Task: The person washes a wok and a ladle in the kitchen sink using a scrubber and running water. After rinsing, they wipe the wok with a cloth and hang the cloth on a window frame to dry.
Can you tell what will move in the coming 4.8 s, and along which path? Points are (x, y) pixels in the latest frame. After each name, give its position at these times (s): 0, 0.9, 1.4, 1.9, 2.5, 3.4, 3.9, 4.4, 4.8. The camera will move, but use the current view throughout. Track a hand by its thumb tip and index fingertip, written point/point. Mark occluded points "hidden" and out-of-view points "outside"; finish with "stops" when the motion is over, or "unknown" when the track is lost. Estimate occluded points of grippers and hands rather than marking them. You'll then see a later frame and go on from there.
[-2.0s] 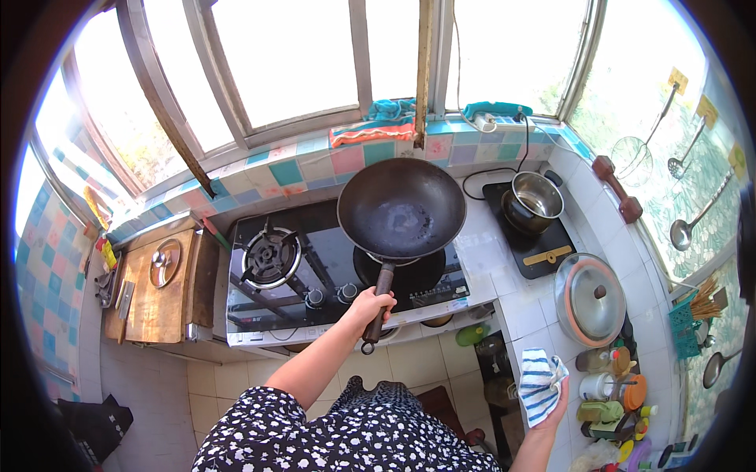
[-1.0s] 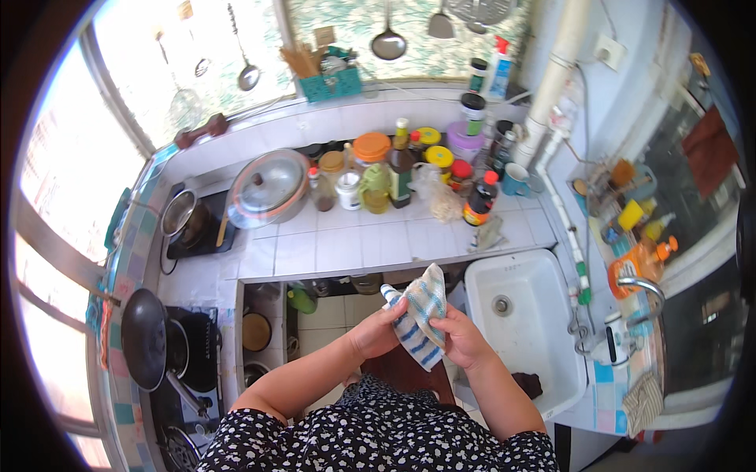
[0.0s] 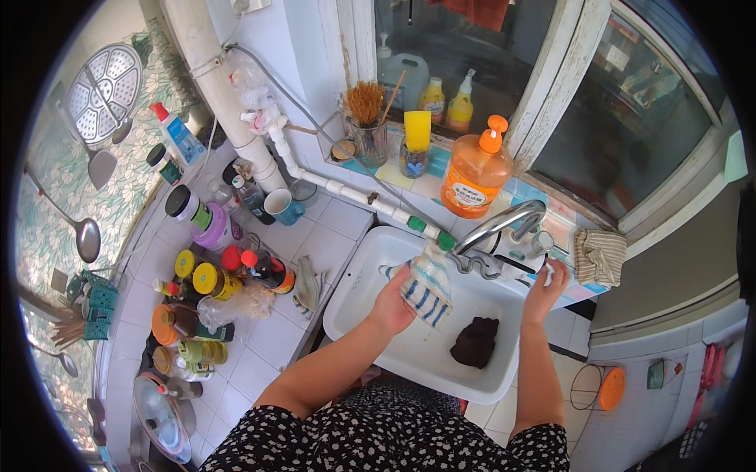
blue and white striped cloth: (426, 287) (402, 262) (421, 292) (423, 297) (423, 300) (403, 279) (426, 284) (427, 293) (433, 301)
chrome faucet lever: (547, 258) (553, 247) (553, 247) (553, 247) (553, 247) (553, 247) (553, 247) (544, 244) (542, 247)
left hand: (405, 266)/(426, 263) (404, 262)/(417, 260) (410, 277)/(427, 271) (398, 276)/(420, 275) (402, 280)/(415, 281) (393, 270)/(408, 272) (413, 280)/(416, 275) (420, 288)/(422, 273) (427, 299)/(430, 285)
right hand: (540, 271)/(543, 263) (403, 287)/(414, 261) (420, 279)/(421, 264) (451, 271)/(436, 267) (455, 280)/(435, 276) (413, 290)/(405, 283) (488, 279)/(485, 273) (546, 253)/(548, 250) (534, 257)/(538, 258)

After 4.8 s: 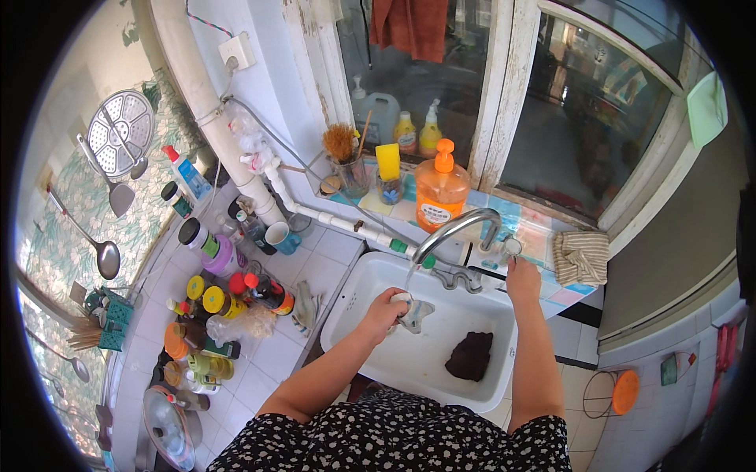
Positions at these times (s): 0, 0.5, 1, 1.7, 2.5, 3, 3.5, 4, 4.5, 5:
blue and white striped cloth: (412, 312) (443, 299) (445, 301) (448, 312) (449, 314) (450, 302) (442, 304) (479, 289) (502, 310) (543, 169)
left hand: (406, 310)/(409, 298) (435, 311)/(440, 278) (443, 329)/(447, 319) (444, 326)/(436, 321) (438, 318)/(436, 311) (443, 292)/(439, 294) (449, 269)/(466, 272) (444, 266)/(470, 242) (487, 314)/(500, 285) (497, 131)/(489, 126)
right hand: (509, 264)/(515, 266) (455, 291)/(445, 286) (434, 299)/(438, 273) (460, 274)/(453, 284) (474, 280)/(465, 288) (470, 289)/(459, 283) (459, 334)/(464, 294) (518, 287)/(515, 274) (523, 296)/(510, 254) (606, 178)/(607, 169)

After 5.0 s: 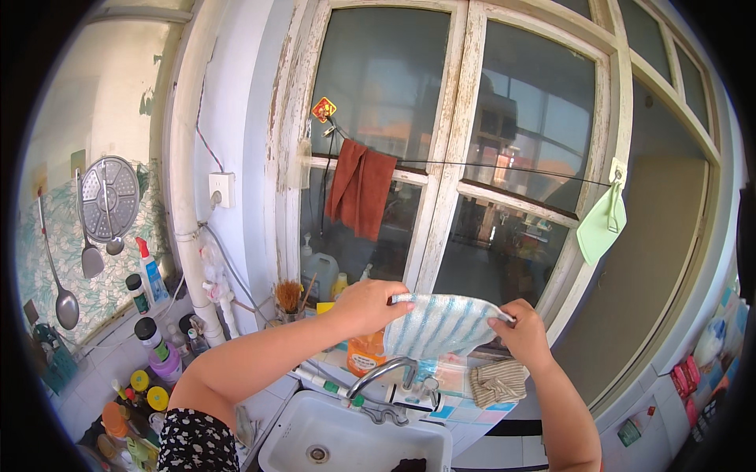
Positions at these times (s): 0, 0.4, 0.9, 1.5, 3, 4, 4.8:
blue and white striped cloth: (442, 326) (470, 194) (480, 182) (475, 215) hidden (468, 201) (468, 201)
dark brown cloth: (410, 466) hidden hidden hidden (360, 422) (339, 385) (319, 404)
left hand: (408, 303)/(403, 299) (436, 175)/(436, 174) (457, 171)/(444, 146) (444, 198)/(450, 185) (359, 470)/(359, 452) (313, 387)/(326, 384) (307, 410)/(325, 419)
right hand: (493, 322)/(495, 315) (517, 195)/(522, 186) (518, 177)/(521, 164) (508, 206)/(513, 201) (378, 466)/(376, 463) (448, 392)/(460, 379) (320, 431)/(322, 424)

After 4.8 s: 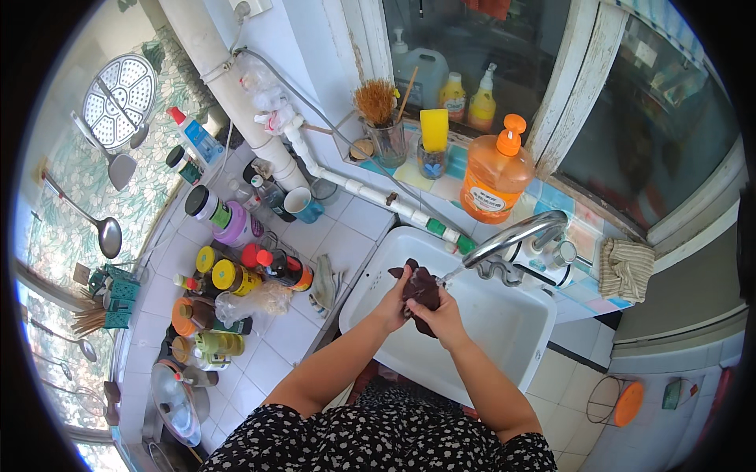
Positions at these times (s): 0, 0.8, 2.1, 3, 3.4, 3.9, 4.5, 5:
dark brown cloth: (421, 293) (435, 309) (444, 298) (406, 240) (426, 300) (432, 323) (432, 314) (436, 315)
left hand: (404, 265)/(425, 276) (408, 284)/(413, 287) (379, 252)/(388, 251) (341, 223)/(389, 188) (399, 291)/(404, 290) (419, 296)/(427, 302) (413, 300)/(429, 300) (438, 339)/(429, 297)
right hand: (416, 299)/(420, 286) (471, 285)/(464, 290) (526, 290)/(525, 282) (408, 314)/(406, 301) (434, 311)/(442, 287) (425, 345)/(430, 312) (461, 285)/(442, 285) (445, 285)/(438, 286)

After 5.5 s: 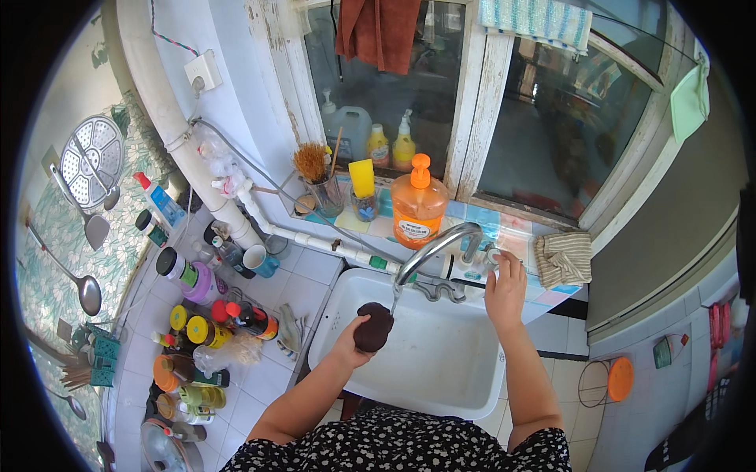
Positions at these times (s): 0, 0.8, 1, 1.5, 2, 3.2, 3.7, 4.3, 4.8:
dark brown cloth: (373, 327) (383, 334) (389, 335) (404, 349) (434, 339) (434, 344) (426, 331) (423, 340) (416, 337)
left hand: (368, 317)/(377, 317) (377, 323)/(384, 323) (384, 326)/(397, 324) (412, 359)/(421, 345) (413, 347)/(419, 324) (427, 371)/(433, 352) (422, 356)/(424, 308) (405, 351)/(426, 321) (412, 333)/(426, 338)
right hand: (494, 274)/(498, 259) (491, 288)/(506, 274) (451, 343)/(455, 313) (426, 346)/(409, 322) (429, 355)/(421, 338) (457, 337)/(449, 325) (445, 324)/(442, 314) (422, 348)/(409, 328) (434, 335)/(415, 327)

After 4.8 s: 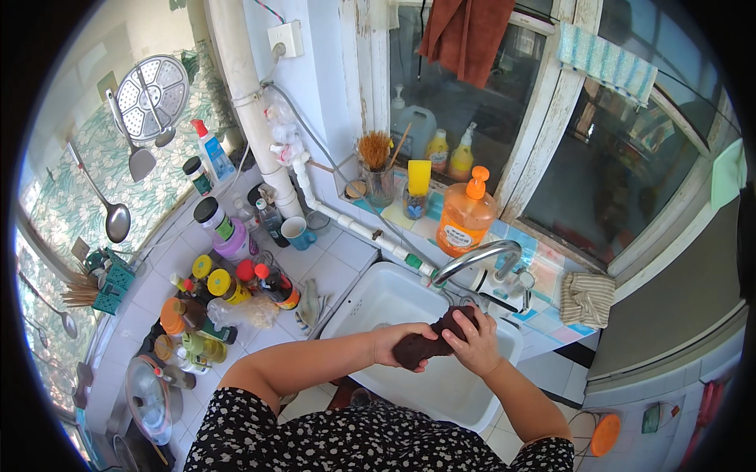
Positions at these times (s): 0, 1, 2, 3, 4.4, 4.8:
dark brown cloth: (435, 337) (456, 331) (463, 336) (467, 346) (519, 335) (556, 303)
left hand: (433, 333)/(443, 341) (432, 336)/(456, 309) (455, 324)/(490, 324) (452, 372)/(467, 334) (446, 326)/(455, 337) (493, 349)/(512, 290)
right hand: (451, 340)/(438, 327) (459, 343)/(463, 326) (454, 362)/(453, 347) (480, 346)/(480, 328) (557, 325)/(546, 295) (632, 242)/(623, 200)

